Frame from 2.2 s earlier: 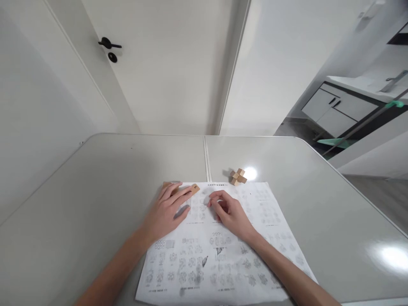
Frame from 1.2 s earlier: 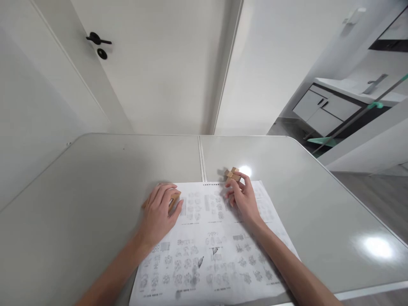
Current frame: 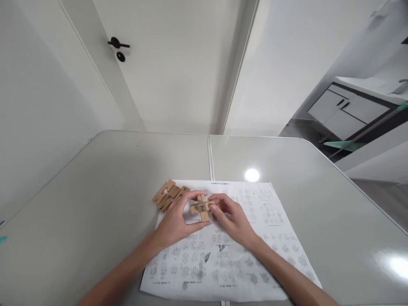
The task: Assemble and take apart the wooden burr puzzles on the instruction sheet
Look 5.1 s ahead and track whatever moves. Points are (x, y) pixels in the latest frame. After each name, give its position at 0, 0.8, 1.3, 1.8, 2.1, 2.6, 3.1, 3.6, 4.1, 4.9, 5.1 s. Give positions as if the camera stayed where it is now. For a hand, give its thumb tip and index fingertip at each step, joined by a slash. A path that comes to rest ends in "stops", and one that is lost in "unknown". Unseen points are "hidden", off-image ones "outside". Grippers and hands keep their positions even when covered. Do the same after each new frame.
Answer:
light notched wooden block: (203, 208) (203, 214) (202, 213) (202, 212) (201, 212) (202, 214) (201, 217) (200, 216) (194, 217) (197, 207) (198, 207)
left hand: (207, 220)/(204, 194) (207, 229)/(204, 201) (205, 218)/(207, 206) (204, 210)/(208, 205) (203, 209)/(208, 209) (202, 208)/(211, 213) (202, 206)/(207, 221) (202, 207)/(204, 223) (194, 194)/(208, 223) (210, 221)/(205, 202) (210, 221)/(205, 202)
right hand: (212, 205)/(208, 202) (214, 215)/(209, 210) (213, 215)/(209, 208) (212, 217)/(209, 212) (211, 216)/(209, 212) (211, 218)/(208, 213) (211, 218)/(209, 214) (211, 218)/(208, 216) (211, 216)/(205, 209) (212, 210)/(209, 203) (213, 210)/(210, 204)

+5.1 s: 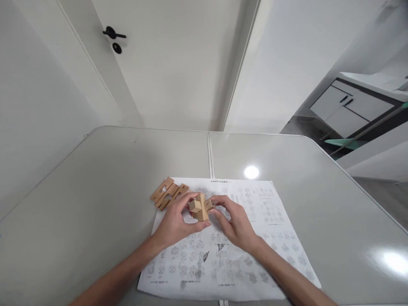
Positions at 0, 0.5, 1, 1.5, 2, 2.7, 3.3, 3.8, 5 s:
light notched wooden block: (196, 207) (195, 206) (196, 205) (196, 208) (196, 210) (195, 208) (197, 214) (200, 219) (197, 205)
light wooden key block: (207, 205) (207, 204) (208, 205) (208, 208) (208, 210) (207, 209) (210, 214) (209, 219) (212, 204)
left hand: (209, 220)/(204, 201) (208, 221)/(204, 201) (208, 221)/(204, 201) (208, 222)/(205, 203) (209, 224)/(205, 204) (208, 219)/(204, 200) (210, 229)/(211, 204) (215, 235)/(210, 198) (201, 209)/(203, 198)
right hand: (212, 210)/(209, 203) (211, 211)/(208, 204) (212, 211)/(210, 205) (206, 217)/(209, 212) (205, 219)/(212, 219) (202, 217)/(208, 216) (199, 226)/(206, 230) (196, 229)/(198, 232) (208, 210)/(209, 221)

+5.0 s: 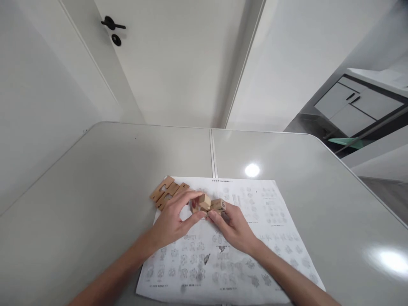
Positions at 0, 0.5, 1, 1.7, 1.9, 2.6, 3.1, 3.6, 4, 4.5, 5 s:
light notched wooden block: (199, 205) (194, 196) (194, 196) (194, 196) (194, 196) (194, 196) (194, 202) (194, 205) (193, 203) (191, 203) (199, 204)
light notched wooden block: (205, 202) (200, 207) (200, 209) (200, 210) (203, 216) (204, 204) (205, 206) (203, 206) (202, 206) (197, 206) (206, 206)
light wooden key block: (215, 205) (211, 207) (211, 208) (211, 206) (210, 203) (218, 191) (219, 207) (210, 206) (209, 206) (204, 208) hidden
brown side-notched wooden slat: (161, 188) (161, 188) (161, 188) (161, 188) (161, 188) (161, 188) (161, 188) (161, 188) (161, 191) (167, 199) (169, 201)
brown side-notched wooden slat: (166, 194) (166, 194) (166, 194) (166, 194) (166, 194) (166, 194) (166, 194) (166, 194) (167, 198) (177, 205) hidden
brown slotted wooden slat: (178, 193) (178, 193) (178, 193) (178, 193) (178, 193) (178, 193) (178, 193) (177, 197) (176, 199) (188, 208) hidden
left hand: (203, 210)/(205, 199) (204, 211)/(197, 212) (204, 214)/(199, 211) (206, 213)/(200, 213) (206, 214)/(204, 217) (201, 208)/(204, 209) (209, 219)/(203, 205) (206, 220)/(204, 191) (158, 187)/(157, 179) (178, 209)/(176, 192) (212, 219)/(214, 196)
right hand: (211, 211)/(211, 222) (215, 212)/(215, 212) (213, 211)/(217, 213) (213, 209)/(217, 214) (213, 205)/(215, 214) (229, 186)/(229, 197) (222, 195)/(219, 200) (215, 202)/(211, 199) (215, 203)/(215, 205) (217, 204)/(214, 205) (230, 192)/(227, 196)

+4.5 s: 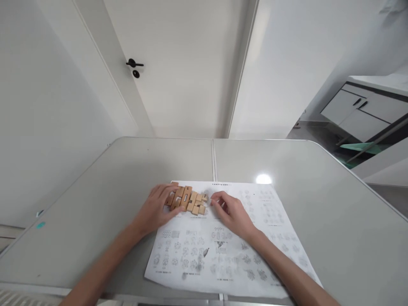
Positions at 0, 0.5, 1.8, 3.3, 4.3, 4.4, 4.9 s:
brown side-notched wooden slat: (171, 195) (173, 195) (176, 201) hidden (205, 237) (203, 236) (202, 238)
brown side-notched wooden slat: (178, 198) hidden (181, 205) (191, 262) (214, 254) (214, 254) (224, 249)
brown slotted wooden slat: (186, 198) hidden (186, 205) (201, 260) (225, 264) (226, 265) (244, 273)
left hand: (181, 206)/(179, 191) (211, 216)/(213, 196) (188, 215)/(188, 188) (210, 270)/(206, 219) (205, 245)/(199, 246) (202, 243)/(196, 248) (230, 251)/(219, 249)
right hand: (214, 201)/(212, 203) (224, 191)/(224, 196) (278, 255)/(269, 258) (273, 256)/(267, 260) (227, 270)/(229, 235) (229, 272)/(230, 237) (241, 278)/(247, 236)

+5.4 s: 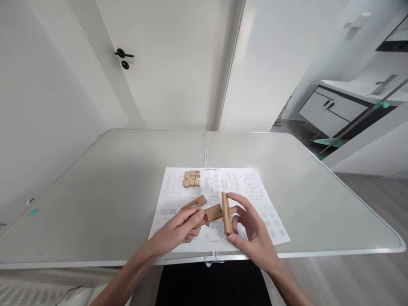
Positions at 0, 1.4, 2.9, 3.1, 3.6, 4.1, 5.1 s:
brown side-notched wooden slat: (194, 204) (194, 204) (241, 207) (232, 202) (213, 206) (205, 207) (202, 217)
brown side-notched wooden slat: (207, 216) (220, 226) (184, 208) (183, 208) (181, 210) (194, 215) (198, 220)
brown slotted wooden slat: (226, 213) (223, 226) (185, 202) (184, 201) (183, 203) (191, 206) (199, 215)
left hand: (205, 212)/(202, 227) (219, 219)/(215, 237) (183, 204)/(187, 214) (183, 205)/(189, 209) (182, 206)/(190, 208) (192, 209)/(197, 227) (197, 216)/(199, 234)
right hand: (227, 231)/(228, 197) (228, 254)/(219, 203) (235, 202)/(232, 208) (228, 201)/(226, 207) (218, 208)/(210, 210) (210, 204)/(201, 202) (213, 215)/(209, 226)

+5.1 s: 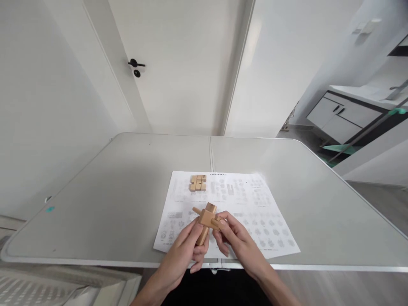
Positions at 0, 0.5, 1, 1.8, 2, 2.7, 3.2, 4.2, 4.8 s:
light notched wooden block: (193, 183) (193, 183) (193, 183) (193, 183) (193, 183) (193, 182) (192, 182) (191, 178) (186, 174)
light wooden key block: (203, 183) (203, 183) (203, 183) (203, 183) (203, 183) (202, 181) (202, 180) (208, 171) (208, 170)
brown side-notched wooden slat: (211, 220) (211, 225) (210, 231) (219, 218) (229, 201) (256, 175) stops
brown side-notched wooden slat: (207, 224) (211, 230) (214, 229) (218, 222) (228, 203) (256, 175) stops
brown slotted wooden slat: (207, 218) (210, 224) (216, 236) (218, 223) (228, 202) (256, 175) stops
left hand: (205, 219)/(206, 238) (212, 229)/(214, 249) (223, 245)/(204, 254) (208, 222)/(201, 259) (197, 200)/(190, 217) (206, 192)/(204, 174) (195, 192)/(194, 176) (197, 185)/(195, 169) (189, 179)/(187, 167)
right hand: (221, 219)/(216, 231) (220, 223)/(217, 235) (221, 233)/(219, 246) (222, 229)/(223, 247) (232, 208)/(231, 222) (258, 178)/(266, 181) (210, 187)/(211, 183) (211, 174)/(209, 176) (212, 173)/(210, 171)

